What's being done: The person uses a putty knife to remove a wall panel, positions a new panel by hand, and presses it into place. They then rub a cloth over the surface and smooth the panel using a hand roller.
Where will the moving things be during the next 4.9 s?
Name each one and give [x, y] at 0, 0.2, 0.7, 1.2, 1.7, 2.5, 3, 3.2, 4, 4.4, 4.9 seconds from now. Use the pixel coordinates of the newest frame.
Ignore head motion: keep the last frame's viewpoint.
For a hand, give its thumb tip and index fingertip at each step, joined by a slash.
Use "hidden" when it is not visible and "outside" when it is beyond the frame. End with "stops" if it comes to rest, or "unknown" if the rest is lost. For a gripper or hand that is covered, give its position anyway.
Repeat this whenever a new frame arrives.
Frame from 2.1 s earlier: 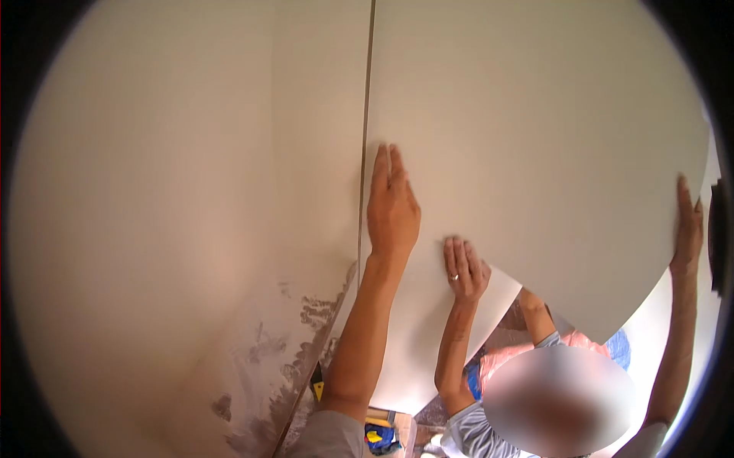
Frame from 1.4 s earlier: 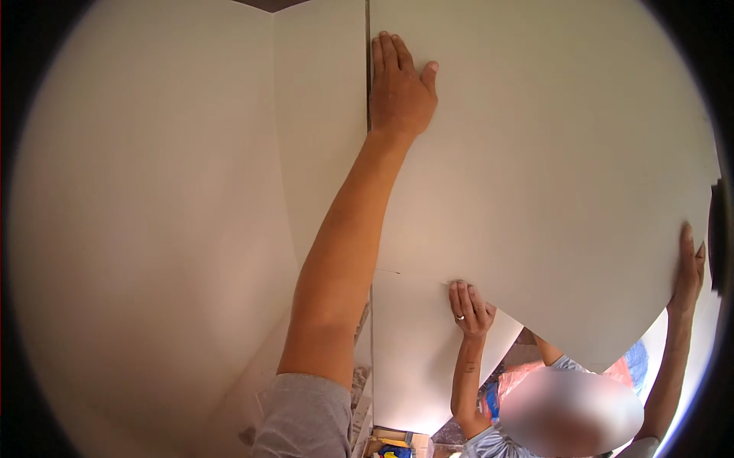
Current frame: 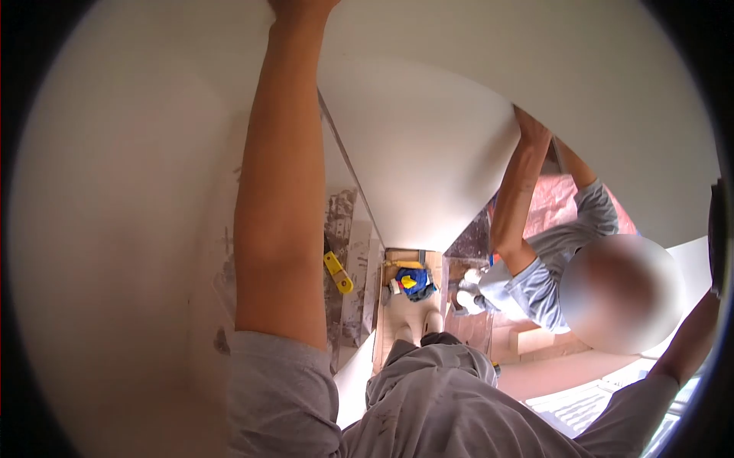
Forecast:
large off-white laminate panel: hidden hidden [635, 157] [629, 161] [625, 150] [566, 56] [585, 71] [588, 80] [613, 99] [613, 97] [599, 74]

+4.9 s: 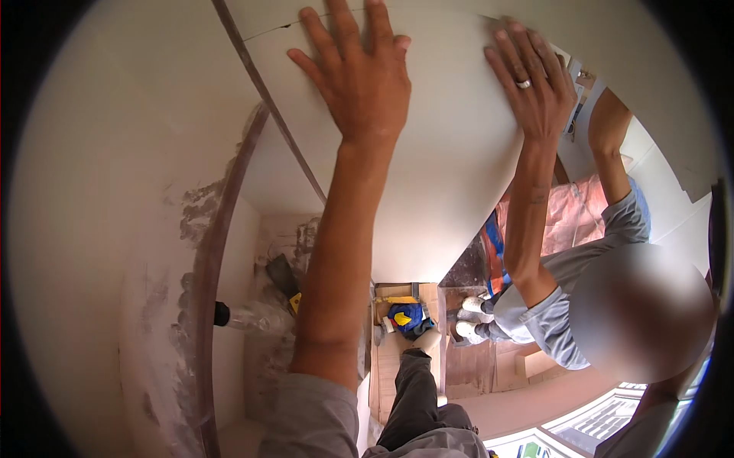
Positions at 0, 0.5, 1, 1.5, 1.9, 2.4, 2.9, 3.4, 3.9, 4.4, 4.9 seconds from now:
large off-white laminate panel: [625, 46] [639, 64] [618, 36] [612, 33] outside hidden hidden hidden hidden hidden outside
left hand: [399, 44]/[369, 1] [434, 50]/[425, 9] [450, 50]/[430, 5] [464, 50]/[449, 4] [465, 48]/[445, 1] [465, 50]/[444, 2] [470, 50]/outside [469, 51]/outside [469, 48]/outside [468, 49]/outside [430, 46]/[392, 4]

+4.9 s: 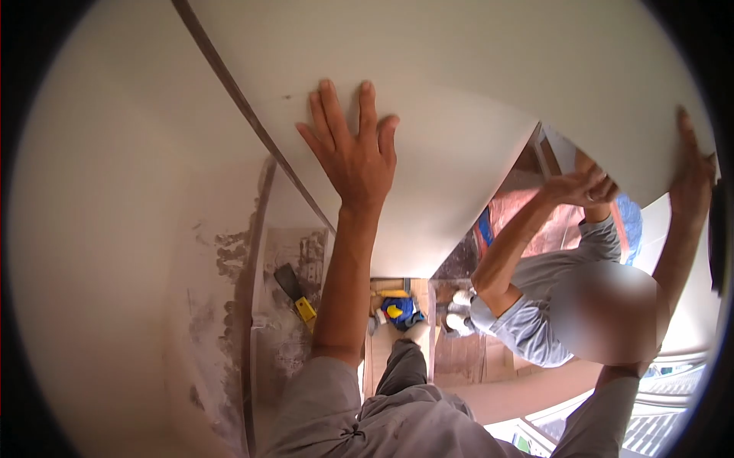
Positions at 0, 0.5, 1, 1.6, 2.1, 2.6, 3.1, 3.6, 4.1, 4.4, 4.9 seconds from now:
large off-white laminate panel: [482, 40] [591, 114] [568, 10] hidden outside outside [502, 52] [469, 66] [430, 102] [412, 1] hidden
left hand: [401, 121]/[369, 84] [401, 117]/[366, 82] [455, 51]/outside unknown

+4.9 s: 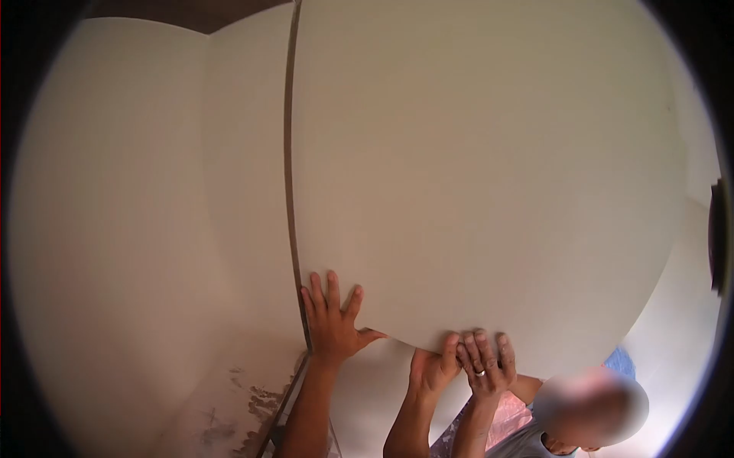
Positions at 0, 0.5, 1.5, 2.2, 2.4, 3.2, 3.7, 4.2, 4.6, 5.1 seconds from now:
large off-white laminate panel: [482, 172] [453, 211] [411, 255] [431, 302] [437, 315] [470, 326] [486, 356] [462, 343] [448, 351] [450, 349]
left hand: [389, 335]/[359, 283] [388, 338]/[357, 286] [385, 334]/[356, 280] [387, 329]/[362, 280] [384, 330]/[361, 282] [374, 330]/[348, 295] [342, 321]/[326, 309] [347, 325]/[327, 311] [354, 333]/[325, 311] [357, 335]/[323, 309]
right hand: [477, 347]/[486, 335] [447, 345]/[459, 329] [462, 327]/[462, 312] [461, 345]/[460, 345] [466, 348]/[468, 339] [461, 335]/[477, 315] [429, 348]/[446, 333] [429, 352]/[445, 339] [431, 353]/[446, 341] [435, 354]/[449, 344]

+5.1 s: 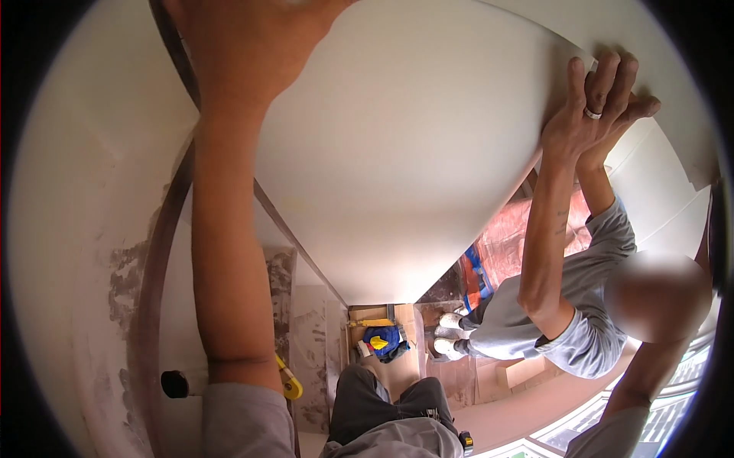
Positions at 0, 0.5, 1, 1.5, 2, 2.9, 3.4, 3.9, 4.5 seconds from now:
large off-white laminate panel: [602, 23] [586, 4] outside [663, 83] [668, 101] outside outside outside outside

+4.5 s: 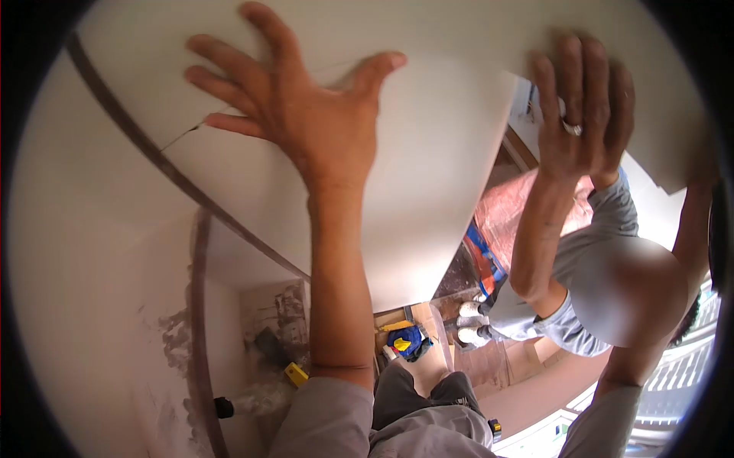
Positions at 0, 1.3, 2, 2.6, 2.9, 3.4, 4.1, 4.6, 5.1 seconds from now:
large off-white laminate panel: [459, 23] outside hidden hidden hidden hidden outside outside outside
left hand: [398, 66]/[255, 11] [407, 64]/[270, 44] [397, 48]/[260, 58] [383, 43]/[273, 45] [371, 50]/[285, 36] [372, 51]/[282, 42] [408, 44]/[292, 33] [435, 56]/[298, 23] [444, 52]/[317, 16]

